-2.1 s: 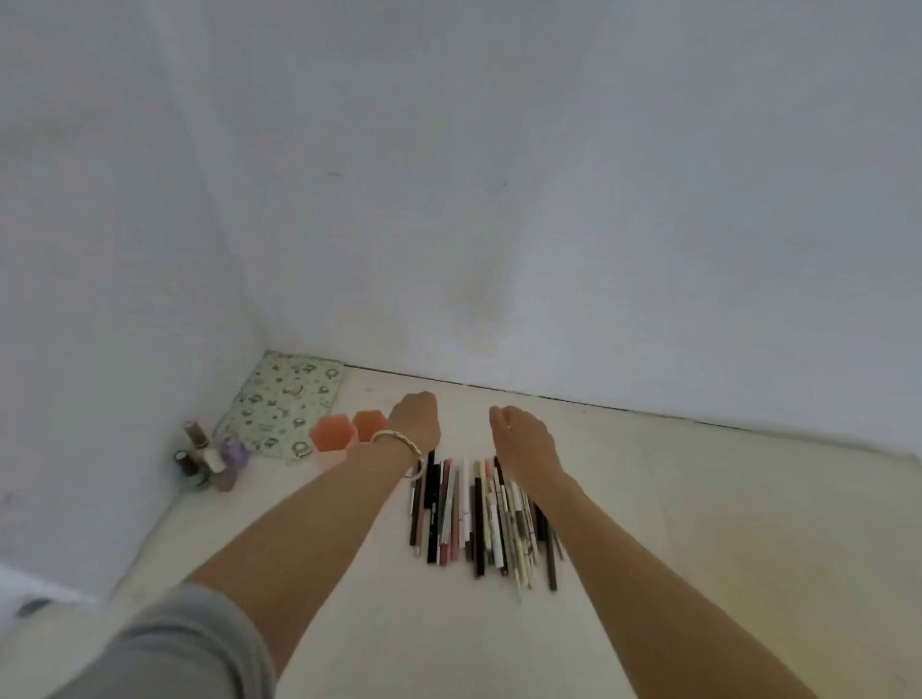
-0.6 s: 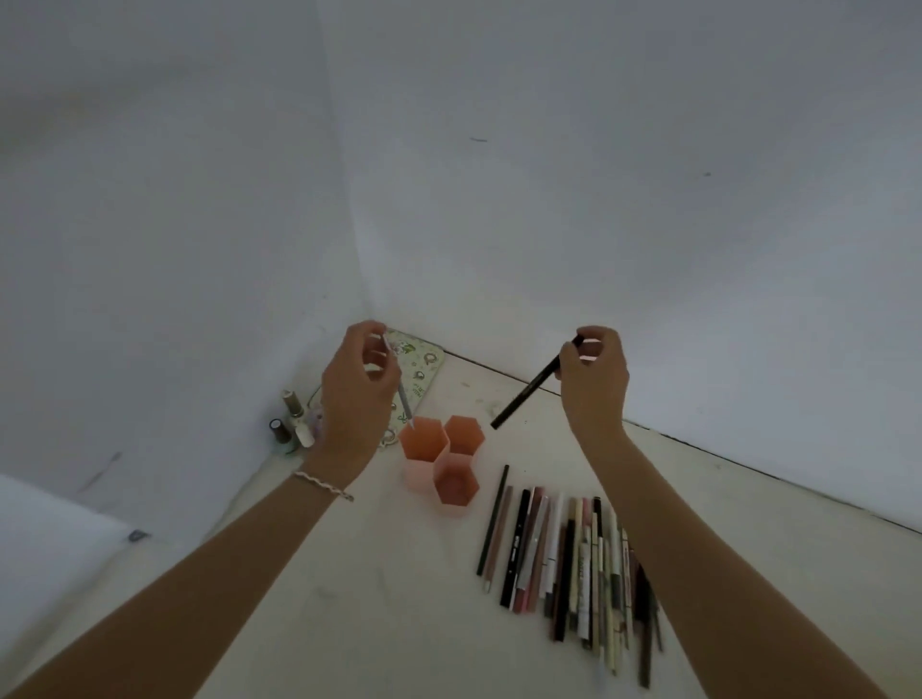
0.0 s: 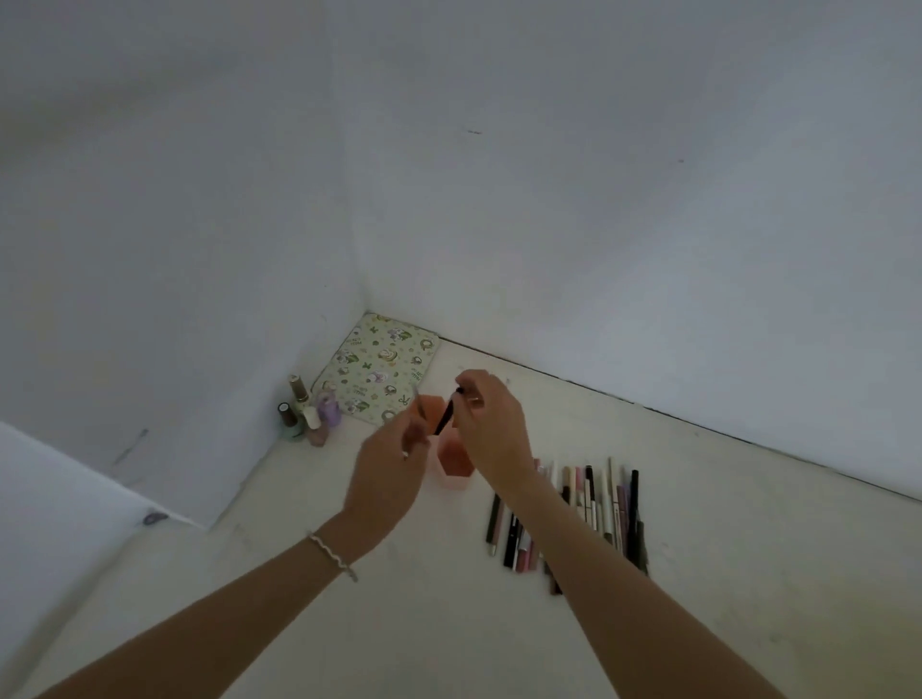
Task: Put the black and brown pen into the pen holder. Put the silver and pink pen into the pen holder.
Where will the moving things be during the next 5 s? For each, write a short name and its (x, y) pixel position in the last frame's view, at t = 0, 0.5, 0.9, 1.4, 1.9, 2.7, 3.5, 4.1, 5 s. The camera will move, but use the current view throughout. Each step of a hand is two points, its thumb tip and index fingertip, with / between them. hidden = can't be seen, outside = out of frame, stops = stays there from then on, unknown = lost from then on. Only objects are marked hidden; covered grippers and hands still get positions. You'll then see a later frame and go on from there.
slim gray pen: (415, 385) (426, 403) stops
thin black pencil: (493, 519) (507, 471) (516, 438) (468, 379) (392, 335) hidden (426, 406) stops
slim rose-brown pen: (498, 529) (498, 529) (498, 529) (498, 529) (539, 417) hidden hidden hidden hidden
black pen with white lettering: (511, 540) (511, 540) (511, 540) (511, 540) (511, 540) (511, 540) (517, 499) (498, 369) (442, 403)
left hand: (418, 440)/(436, 441) (503, 467)/(505, 455) (514, 462)/(509, 443) (466, 363)/(452, 308) (389, 322)/(358, 268) (443, 383)/(456, 365) (525, 469)/(512, 451) (488, 346)/(487, 301) (399, 380)/(415, 345)
right hand: (464, 393)/(458, 379) (592, 400)/(582, 383) (571, 408)/(564, 394) (510, 463)/(520, 461) (547, 362)/(549, 360) (489, 387)/(481, 369) (607, 426)/(595, 413) (566, 434)/(559, 430) (459, 397)/(451, 389)

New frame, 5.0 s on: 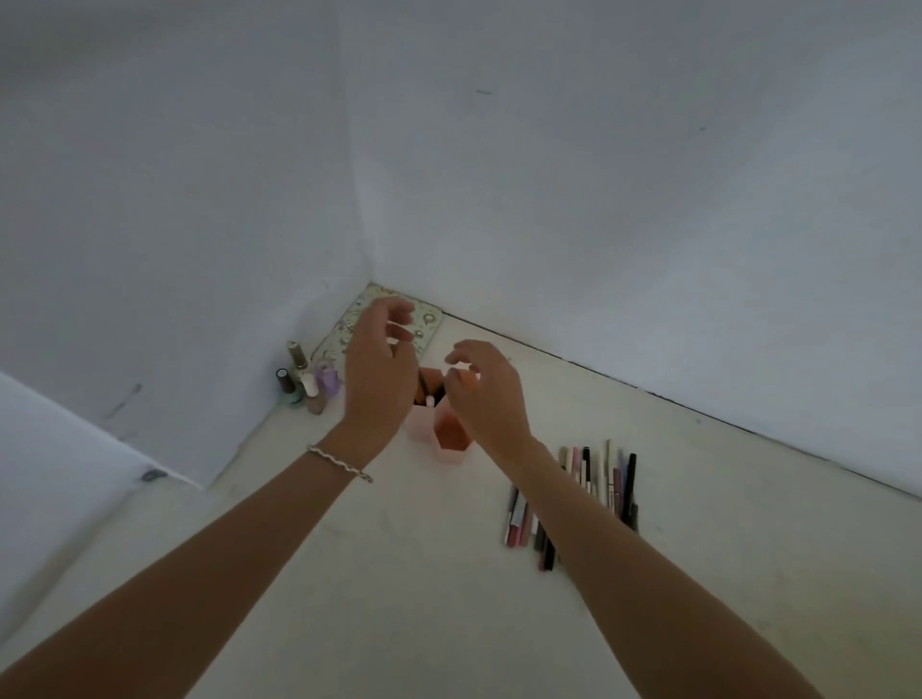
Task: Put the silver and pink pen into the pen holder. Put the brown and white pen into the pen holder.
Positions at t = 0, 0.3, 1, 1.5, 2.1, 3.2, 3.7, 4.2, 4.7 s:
black pen with white lettering: (433, 373) (413, 383) stops
thick silver pen: (527, 490) (527, 490) (544, 367) (509, 362) (456, 315) hidden hidden hidden hidden
pink and silver pen: (521, 505) (521, 505) (521, 505) (521, 505) (555, 410) (424, 395) stops
thin silver pen with clear cap: hidden hidden (509, 490) (509, 490) (509, 490) (509, 490) (516, 437) (524, 370) (408, 300)
thin reddish-brown pencil: hidden hidden (515, 495) (515, 495) (515, 495) (515, 495) (515, 495) (515, 495) (533, 400)
left hand: (396, 350)/(412, 315) (535, 438)/(535, 433) (540, 338)/(539, 312) (500, 331)/(498, 306) (445, 286)/(437, 255) (416, 340)/(427, 318) (502, 435)/(504, 416) (522, 339)/(526, 297) (393, 280)/(380, 232)
right hand: (457, 371)/(449, 363) (587, 379)/(573, 364) (553, 422)/(547, 424) (521, 434)/(531, 441) (573, 348)/(567, 356) (460, 358)/(462, 348) (600, 391)/(589, 381) (531, 422)/(543, 419) (559, 346)/(558, 346)

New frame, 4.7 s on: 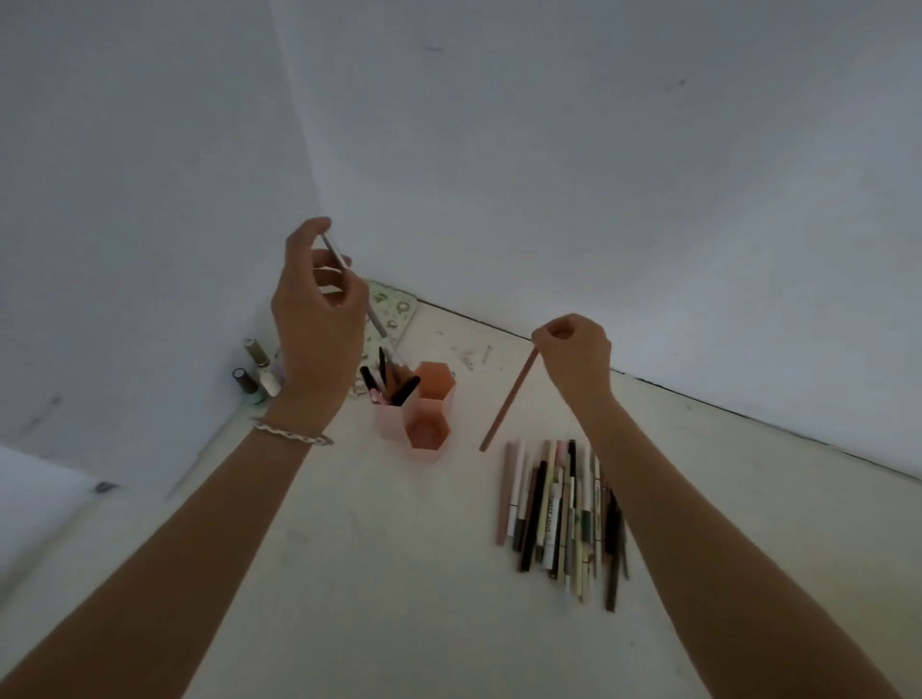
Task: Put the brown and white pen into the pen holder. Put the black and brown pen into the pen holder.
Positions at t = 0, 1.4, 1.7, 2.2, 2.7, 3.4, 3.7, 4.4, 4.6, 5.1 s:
thin reddish-brown pencil: (510, 398) (375, 387) (375, 387) hidden hidden hidden hidden hidden hidden hidden
dusty pink-brown pen: (506, 493) (506, 493) (516, 421) (431, 309) (410, 365) (410, 365) (410, 365) (410, 365) (410, 365) hidden
white pen: (516, 489) (516, 489) (516, 489) (512, 467) (465, 314) (415, 395) (415, 395) (415, 395) (415, 395) hidden
white pen with gray cap: (521, 504) (521, 504) (521, 504) (521, 504) (521, 504) (521, 504) (521, 504) (510, 388) (498, 382) (394, 380)
long black pen: (534, 516) (534, 516) (534, 516) (534, 516) (534, 516) (534, 516) (534, 516) (534, 516) (508, 524) (492, 347)
left hand: (348, 273)/(329, 220) (508, 449)/(501, 444) (518, 393)/(518, 370) (423, 286)/(414, 253) (347, 333)/(352, 327) (522, 430)/(525, 418) (515, 466)/(511, 456) (513, 360)/(516, 326) (502, 353)/(505, 319) (381, 333)/(380, 322)
right hand: (539, 337)/(538, 338) (613, 405)/(600, 393) (566, 407)/(557, 395) (519, 400)/(520, 405) (501, 284)/(498, 273) (593, 364)/(586, 334) (638, 405)/(628, 387) (513, 461)/(511, 457) (508, 463)/(506, 457) (517, 315)/(526, 300)

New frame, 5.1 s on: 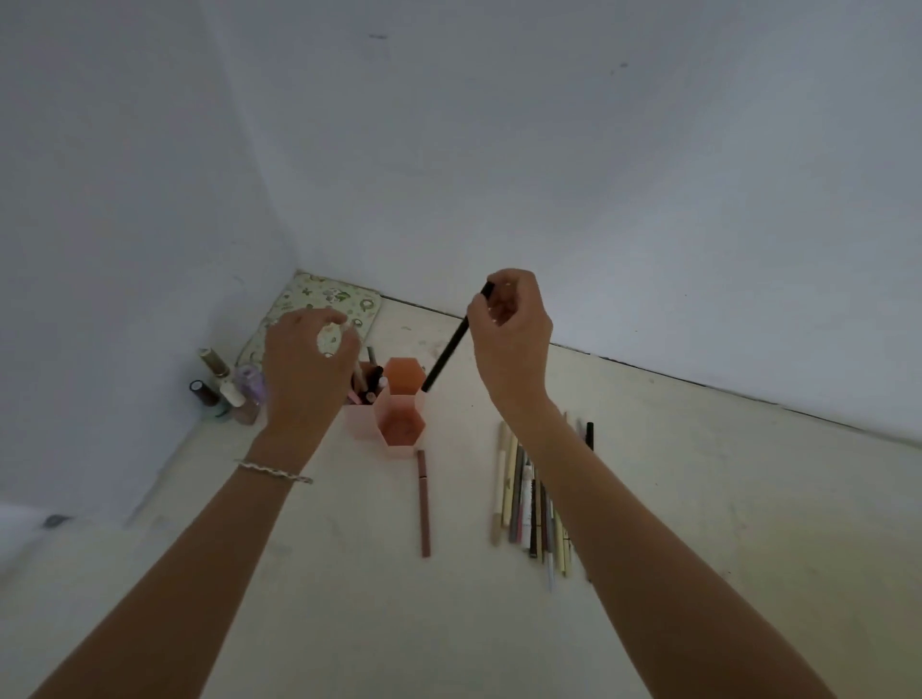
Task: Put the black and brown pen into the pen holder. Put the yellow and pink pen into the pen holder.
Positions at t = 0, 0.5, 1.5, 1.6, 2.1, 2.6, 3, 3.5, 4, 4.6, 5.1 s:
long black pen: (458, 336) (365, 370) (365, 370) (365, 370) hidden hidden hidden hidden hidden hidden hidden
brown pen with silver band: (424, 503) (424, 503) (518, 366) (513, 366) (356, 343) hidden hidden hidden hidden hidden hidden
cream pen with tan cap: (498, 486) (498, 486) (498, 486) (498, 486) (484, 336) (420, 358) (376, 373) (376, 373) (376, 373) (376, 373) hidden
pale yellow pen: (509, 480) (509, 480) (509, 480) (509, 480) (509, 480) (509, 480) (509, 480) (527, 441) (508, 363) (508, 372) (330, 306)
clear pen with pink ends: hidden hidden hidden hidden (532, 488) (532, 488) (532, 488) (532, 488) (532, 488) (523, 463) (512, 347)
left hand: (343, 330)/(341, 319) (294, 319)/(315, 299) (519, 356)/(498, 288) (512, 353)/(500, 292) (351, 325)/(339, 292) (295, 299)/(295, 268) (488, 411)/(492, 399) (512, 455)/(508, 445) (504, 358)/(488, 308) (502, 361)/(493, 305) (319, 292)/(290, 242)
right hand: (480, 302)/(488, 286) (381, 362)/(369, 349) (498, 421)/(512, 429) (501, 427)/(508, 434) (522, 288)/(531, 274) (399, 321)/(398, 312) (548, 341)/(535, 315) (594, 391)/(581, 374) (510, 417)/(517, 430) (523, 401)/(530, 416) (524, 281)/(532, 263)

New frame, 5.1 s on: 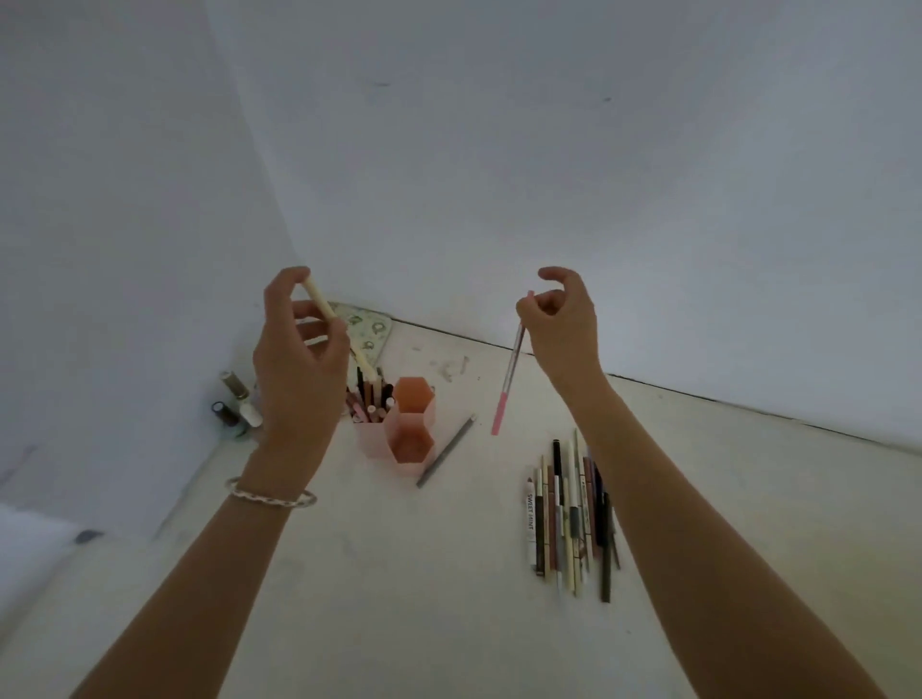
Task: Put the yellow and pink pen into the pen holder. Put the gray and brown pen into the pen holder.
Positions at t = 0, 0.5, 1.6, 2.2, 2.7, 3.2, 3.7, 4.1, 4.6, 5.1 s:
clear pen with pink ends: (513, 365) (413, 326) (370, 380) (392, 378) stops
gray pen: (445, 451) (445, 451) (445, 451) (488, 413) (512, 392) (416, 350) (424, 367) (430, 378) stops
white pen with black print: (530, 522) (530, 522) (530, 522) (530, 522) (530, 522) (522, 409) (438, 362) (426, 400) stops
dark brown pen: (540, 530) (540, 530) (540, 530) (540, 530) (540, 530) (540, 530) (540, 530) (540, 530) (540, 530) (505, 427)
slim gold pen: (546, 519) (546, 519) (546, 519) (546, 519) (546, 519) (546, 519) (546, 519) (546, 519) (546, 519) (552, 554)
left hand: (333, 316)/(306, 272) (297, 348)/(296, 330) (298, 359)/(301, 328) (474, 440)/(483, 416) (510, 392)/(520, 343) (408, 322)/(408, 295) (393, 282)/(391, 262) (505, 432)/(510, 423) (535, 477)/(531, 475) (506, 391)/(507, 367)
right hand: (527, 302)/(534, 285) (460, 290)/(466, 275) (384, 370)/(378, 368) (555, 373)/(546, 352) (526, 472)/(545, 483) (527, 388)/(524, 395) (447, 357)/(449, 345) (550, 366)/(551, 343) (603, 422)/(591, 410) (535, 463)/(527, 456)

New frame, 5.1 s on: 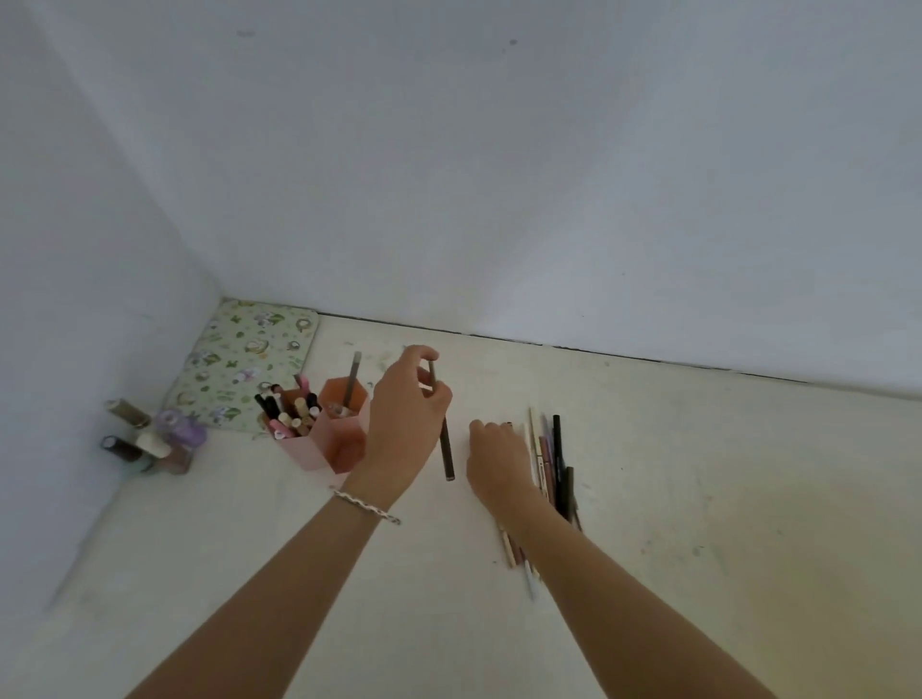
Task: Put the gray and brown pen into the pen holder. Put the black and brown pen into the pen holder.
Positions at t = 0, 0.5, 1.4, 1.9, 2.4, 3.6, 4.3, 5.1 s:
dark brown pen: (441, 422) (323, 348) (351, 381) (351, 381) (351, 381) (351, 381) (351, 381) hidden
slim gold pen: (507, 545) (455, 362) (370, 379) (370, 379) hidden hidden hidden hidden
reddish-brown pen: (511, 510) (511, 510) (511, 510) (488, 491) (403, 383) (333, 378) stops
thin gray pen with clear cap: (521, 536) (521, 536) (521, 536) (521, 536) (478, 482) (372, 376) (372, 376) hidden
pale gold pen with black cap: (520, 475) (520, 475) (520, 475) (520, 475) (520, 475) (520, 475) (487, 418) (349, 375)
thick black pen: (559, 461) (559, 461) (559, 461) (559, 461) (559, 461) hidden (557, 472) (400, 342)
left hand: (440, 381)/(439, 354) (321, 334)/(325, 315) (476, 440)/(479, 426) (479, 446)/(485, 435) (391, 333)/(393, 317) (492, 425)/(492, 426) (495, 380)/(490, 366) (304, 331)/(304, 331)
right hand: (484, 449)/(475, 442) (483, 308)/(481, 294) (524, 353)/(514, 326) (553, 409)/(540, 399) (479, 425)/(475, 420) (560, 350)/(548, 334) (549, 425)/(560, 445) (432, 318)/(444, 303)

